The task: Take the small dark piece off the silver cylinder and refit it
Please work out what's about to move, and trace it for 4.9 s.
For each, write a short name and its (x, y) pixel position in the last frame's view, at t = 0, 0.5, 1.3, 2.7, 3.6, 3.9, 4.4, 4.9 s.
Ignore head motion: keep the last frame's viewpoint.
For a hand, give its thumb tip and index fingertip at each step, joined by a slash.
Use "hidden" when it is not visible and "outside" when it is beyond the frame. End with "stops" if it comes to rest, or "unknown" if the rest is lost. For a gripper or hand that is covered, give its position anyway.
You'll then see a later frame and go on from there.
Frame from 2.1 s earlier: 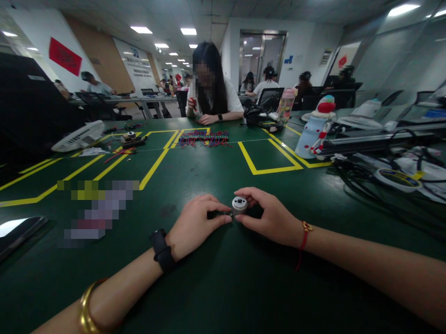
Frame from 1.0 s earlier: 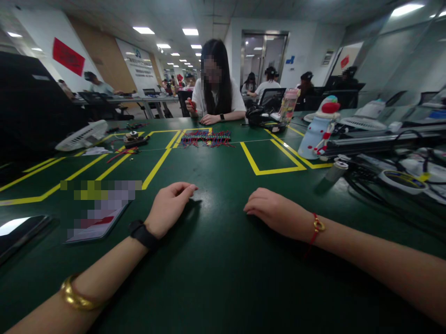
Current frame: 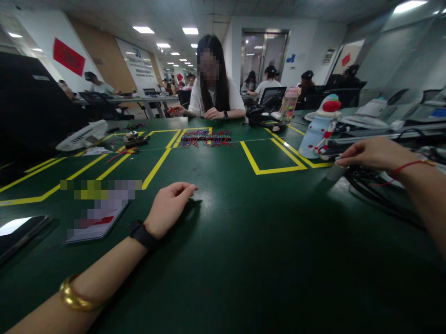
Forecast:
silver metal cylinder: (337, 172) (337, 172) (336, 171) (246, 205) (315, 179) (330, 173) stops
small dark ring-shaped piece: hidden hidden hidden hidden (233, 219) (233, 219) (315, 147) (331, 158)
left hand: (196, 187)/(198, 190) (197, 186)/(198, 190) (197, 187)/(198, 190) (231, 200)/(233, 197) (197, 185)/(199, 188) stops
right hand: (338, 164)/(344, 160) (338, 164)/(345, 162) (338, 171)/(342, 163) (247, 216)/(242, 197) (320, 169)/(332, 167) (255, 212)/(244, 194) (315, 148)/(315, 146) (332, 159)/(335, 157)

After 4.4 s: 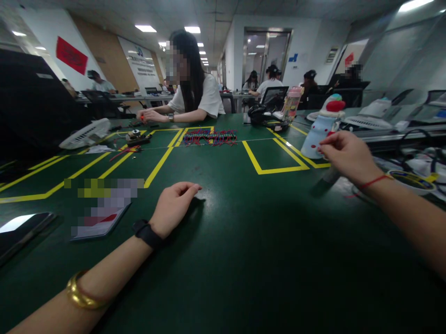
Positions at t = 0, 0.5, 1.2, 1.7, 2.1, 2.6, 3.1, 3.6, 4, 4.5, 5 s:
silver metal cylinder: (332, 175) (332, 175) (332, 175) (332, 175) (332, 174) (251, 208) (245, 211) (247, 209) (284, 179) (309, 174) (329, 171)
small dark ring-shaped piece: (318, 148) (334, 159) (334, 165) (336, 164) (307, 176) (256, 197) (245, 205) (241, 222) (237, 220) (237, 220) (291, 183)
left hand: (200, 186)/(201, 189) (199, 186)/(202, 189) (199, 187)/(201, 189) (199, 186)/(201, 189) (199, 186)/(201, 189) (201, 186)/(202, 189) (245, 203)/(248, 203) (243, 220)/(239, 221) (214, 193)/(214, 195) (199, 183)/(201, 189) (199, 184)/(201, 189)
right hand: (318, 148)/(318, 146) (335, 159)/(339, 157) (334, 166)/(338, 163) (339, 165)/(340, 164) (336, 174)/(342, 164) (259, 214)/(254, 196) (246, 227)/(244, 194) (247, 224)/(243, 201) (280, 184)/(283, 171) (301, 166)/(308, 156) (278, 181)/(272, 181)

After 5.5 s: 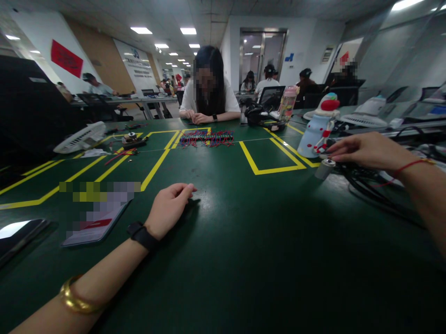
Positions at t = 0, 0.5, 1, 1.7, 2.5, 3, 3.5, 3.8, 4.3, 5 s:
silver metal cylinder: (325, 169) (325, 169) (325, 169) (323, 170) (238, 211) (237, 213) (240, 212) (242, 212) stops
small dark ring-shaped piece: (327, 154) (326, 158) (328, 159) (295, 177) (239, 207) (236, 206) (239, 204) (235, 220) stops
left hand: (195, 186)/(197, 191) (194, 186)/(197, 191) (194, 186)/(197, 191) (195, 187)/(198, 191) (202, 187)/(204, 189) (234, 202)/(237, 205) (237, 202)/(239, 203) (233, 217)/(235, 218) (232, 226)/(238, 227) (222, 208)/(226, 202)
right hand: (333, 157)/(328, 153) (327, 159)/(331, 157) (328, 161)/(331, 160) (323, 171)/(327, 161) (241, 226)/(235, 201) (242, 228)/(233, 206) (244, 226)/(237, 208) (246, 225)/(242, 207) (252, 225)/(245, 208) (250, 229)/(238, 204)

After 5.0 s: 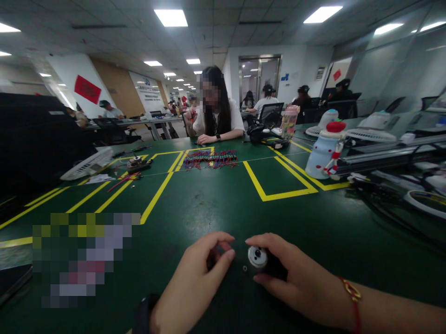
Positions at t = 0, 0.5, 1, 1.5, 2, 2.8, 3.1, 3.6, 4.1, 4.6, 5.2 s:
silver metal cylinder: (257, 260) (291, 212) (354, 192) (360, 199) (366, 208) (366, 208) (366, 208) (366, 208) (364, 208) (276, 244) (253, 259)
small dark ring-shaped piece: (245, 268) (245, 268) (245, 268) (245, 268) (300, 231) (363, 188) (364, 189) (364, 193) (326, 206) (277, 224) (250, 248)
left hand: (230, 251)/(233, 241) (198, 219)/(198, 210) (199, 221)/(200, 216) (200, 222)/(201, 219) (200, 222)/(201, 219) (201, 223)/(201, 220) (201, 222)/(201, 219) (200, 222)/(201, 219) (201, 221)/(201, 219) (201, 222)/(202, 219) (249, 253)/(256, 250)
right hand: (264, 281)/(248, 246) (288, 220)/(286, 206) (357, 206)/(360, 200) (307, 200)/(303, 187) (261, 267)/(253, 266) (367, 186)/(367, 190) unknown

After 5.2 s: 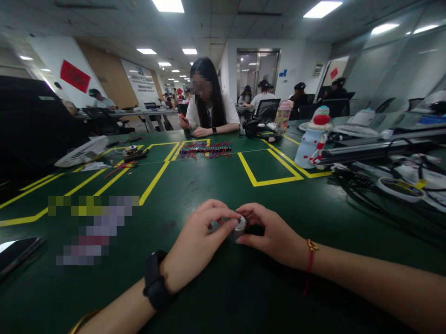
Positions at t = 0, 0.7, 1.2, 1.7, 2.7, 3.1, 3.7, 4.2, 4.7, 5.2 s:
silver metal cylinder: (240, 226) (240, 224) (297, 179) (312, 181) (338, 185) (338, 185) (337, 185) (267, 199) (234, 230) (238, 224)
small dark ring-shaped piece: (238, 220) (234, 237) (232, 236) (232, 236) (342, 174) (341, 174) (309, 181) (271, 188) (251, 205) (230, 223)
left hand: (236, 220)/(242, 220) (233, 237)/(232, 236) (194, 199)/(195, 201) (193, 200)/(194, 201) (193, 200)/(194, 202) (193, 200)/(194, 203) (193, 201)/(195, 202) (194, 200)/(195, 203) (234, 224)/(240, 220) (228, 222)/(230, 221)
right hand: (240, 245)/(236, 214) (243, 241)/(235, 217) (293, 188)/(294, 178) unknown

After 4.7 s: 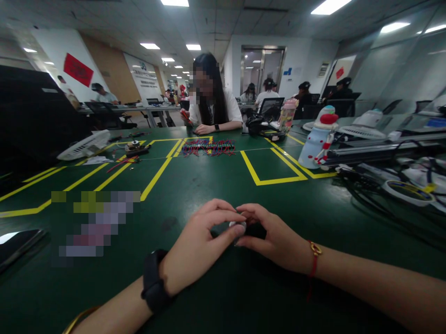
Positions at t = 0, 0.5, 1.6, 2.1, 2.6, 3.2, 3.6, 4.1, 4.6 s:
silver metal cylinder: (238, 229) (242, 223) hidden (326, 177) stops
small dark ring-shaped piece: (255, 204) (233, 221) (232, 234) (295, 189) (337, 158) (330, 168) (327, 168) stops
left hand: (238, 223)/(244, 219) (232, 221)/(233, 220) (203, 201)/(203, 199) stops
right hand: (242, 248)/(236, 212) (245, 238)/(238, 216) (307, 174)/(323, 162) (268, 199)/(262, 198) (341, 159)/(340, 159) (329, 170)/(333, 169) (327, 169)/(331, 168) (329, 169)/(331, 169) (333, 168)/(330, 166)

